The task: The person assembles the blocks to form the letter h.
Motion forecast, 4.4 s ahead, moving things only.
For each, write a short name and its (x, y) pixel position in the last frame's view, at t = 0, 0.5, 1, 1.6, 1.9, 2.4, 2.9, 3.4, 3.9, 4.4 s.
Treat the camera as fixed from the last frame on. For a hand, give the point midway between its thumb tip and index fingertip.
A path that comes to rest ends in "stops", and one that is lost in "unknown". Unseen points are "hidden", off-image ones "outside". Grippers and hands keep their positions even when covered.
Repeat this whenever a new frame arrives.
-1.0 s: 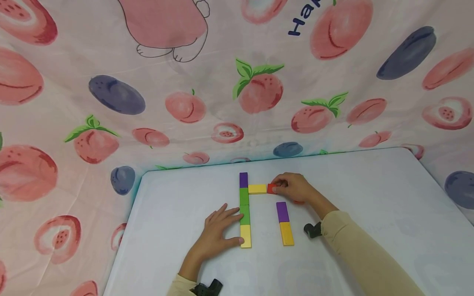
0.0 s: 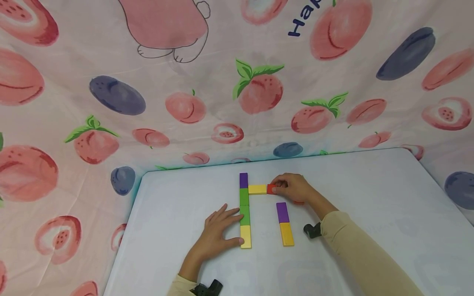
right hand: (273, 187) (273, 187) (273, 187) (273, 188) (273, 188) (273, 187) (275, 184) (292, 173) (300, 177) (301, 178)

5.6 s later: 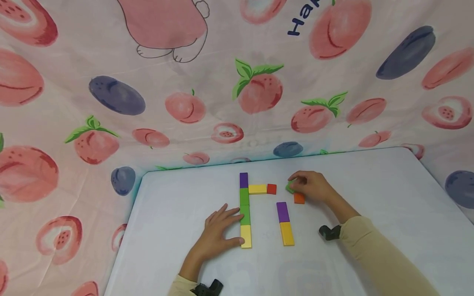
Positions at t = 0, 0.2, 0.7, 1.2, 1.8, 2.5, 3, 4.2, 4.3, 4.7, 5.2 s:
small green square block: (290, 187) (287, 189) (284, 190) stops

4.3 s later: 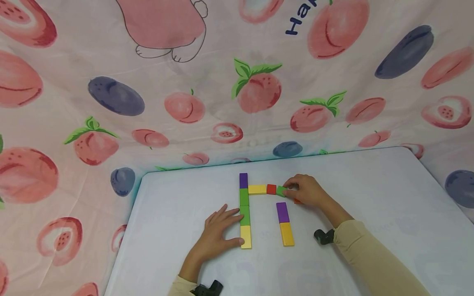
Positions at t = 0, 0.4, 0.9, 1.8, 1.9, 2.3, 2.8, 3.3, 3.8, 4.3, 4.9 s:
small orange square block: (297, 201) (297, 201) (297, 201) (298, 198) (298, 198) (296, 197) (284, 194) (281, 197) (282, 200) stops

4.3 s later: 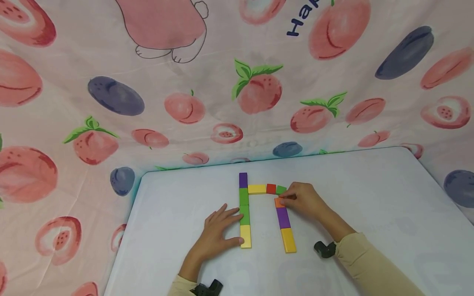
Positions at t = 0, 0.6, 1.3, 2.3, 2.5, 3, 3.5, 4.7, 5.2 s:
right hand: (281, 200) (280, 216) (282, 221) (286, 220) (288, 220) (289, 219) (285, 219) (291, 216) (292, 217)

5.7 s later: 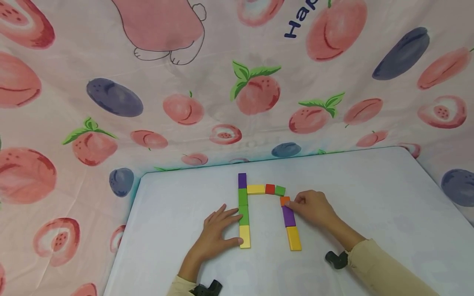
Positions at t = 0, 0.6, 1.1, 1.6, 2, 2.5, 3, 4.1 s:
right hand: (292, 206) (290, 201) (291, 200) (292, 203) (292, 208) (292, 210) (291, 214) (293, 216)

